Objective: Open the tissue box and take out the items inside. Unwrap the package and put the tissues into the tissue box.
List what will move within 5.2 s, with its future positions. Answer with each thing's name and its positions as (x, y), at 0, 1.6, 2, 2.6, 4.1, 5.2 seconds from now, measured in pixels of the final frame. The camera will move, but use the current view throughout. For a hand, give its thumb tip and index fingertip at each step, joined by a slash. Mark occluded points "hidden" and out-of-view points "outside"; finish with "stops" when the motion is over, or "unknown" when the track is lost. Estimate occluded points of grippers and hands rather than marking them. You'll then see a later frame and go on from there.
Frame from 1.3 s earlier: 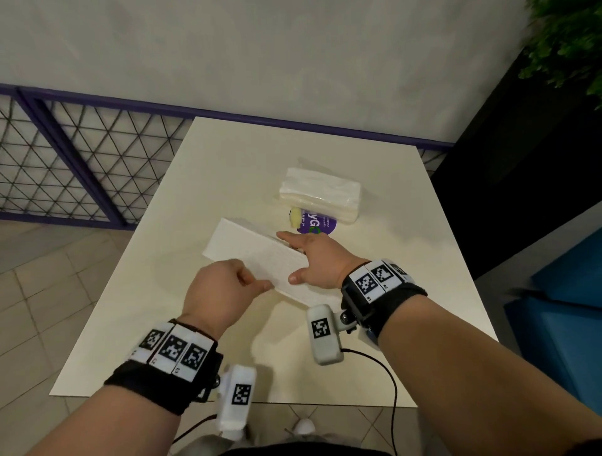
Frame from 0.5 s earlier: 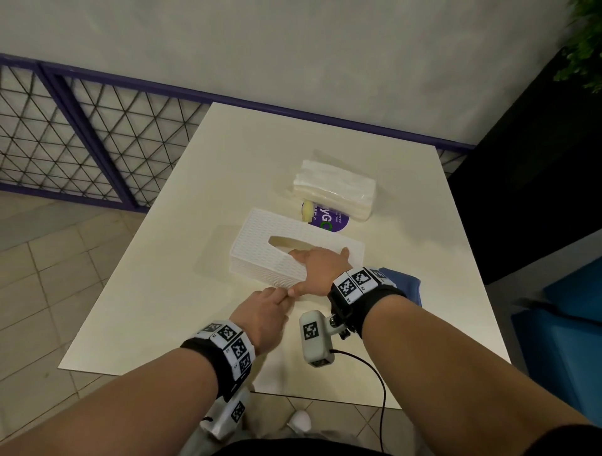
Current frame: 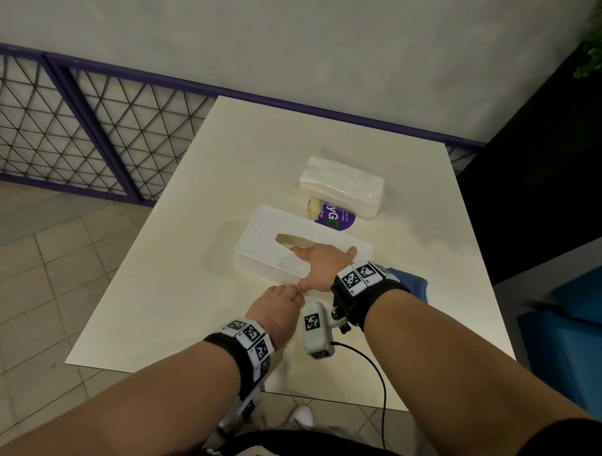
white slotted tissue box cover: (301, 247) hidden (428, 211) stops
clear plastic tissue package: (342, 186) (342, 186) hidden hidden (186, 282) (184, 286)

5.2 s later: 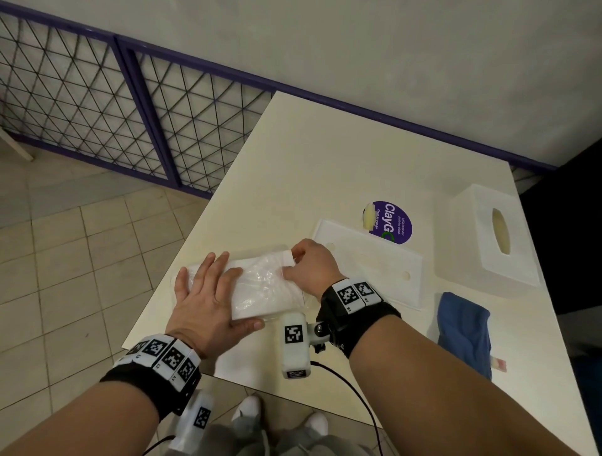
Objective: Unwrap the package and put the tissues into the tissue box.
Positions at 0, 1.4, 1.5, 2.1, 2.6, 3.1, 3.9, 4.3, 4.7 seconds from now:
clear plastic tissue package: (245, 287) (228, 280) (228, 280) (228, 280) (228, 280) (228, 280) (241, 290) (244, 285) (246, 284)
stack of white tissues: (268, 280) (424, 287) (416, 297) (398, 314) (387, 255) (386, 266) stops
stack of white tissues: hidden hidden hidden hidden hidden hidden hidden (265, 262) (337, 243)
left hand: (265, 322)/(237, 274) (363, 297)/(352, 242) (363, 304)/(357, 273) (355, 314)/(351, 285) (348, 238)/(331, 221) (307, 250)/(287, 213) (261, 334)/(243, 252) (262, 333)/(235, 247) (263, 324)/(229, 246)
right hand: (281, 266)/(292, 254) (457, 283)/(469, 261) (445, 302)/(457, 285) (420, 326)/(429, 309) (416, 262)/(429, 257) (377, 253)/(375, 244) (279, 268)/(270, 255) (274, 256)/(285, 251) (359, 219)/(364, 204)

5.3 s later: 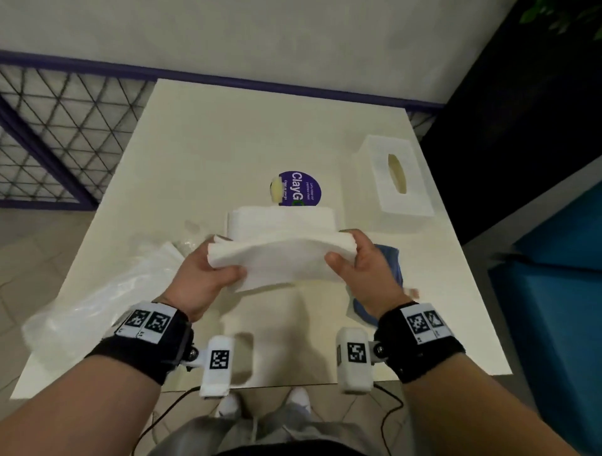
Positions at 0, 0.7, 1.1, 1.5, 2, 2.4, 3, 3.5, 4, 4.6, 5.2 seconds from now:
clear plastic tissue package: (103, 306) (103, 306) (103, 306) (103, 306) (93, 296) (70, 307) (96, 289) (128, 266) stops
stack of white tissues: (282, 260) (283, 250) (288, 214) (282, 230) stops
stack of white tissues: hidden hidden hidden hidden hidden hidden (231, 199) (285, 275) (290, 208) (285, 223) (286, 217)
left hand: (243, 274)/(238, 247) (250, 259)/(236, 239) (253, 213)/(235, 198) (208, 218)/(195, 192) (153, 336)/(100, 268) (148, 343)/(97, 274) (190, 262)/(132, 207) (237, 284)/(243, 272) (249, 209)/(234, 195) (254, 230)/(248, 222) unknown
right hand: (326, 254)/(330, 238) (326, 253)/(333, 235) (330, 210)/(345, 194) (306, 205)/(309, 189) (163, 268)/(144, 256) (149, 284)/(160, 273) (256, 168)/(257, 162) (321, 280)/(324, 271) (331, 199)/(347, 181) (323, 222)/(326, 214) unknown

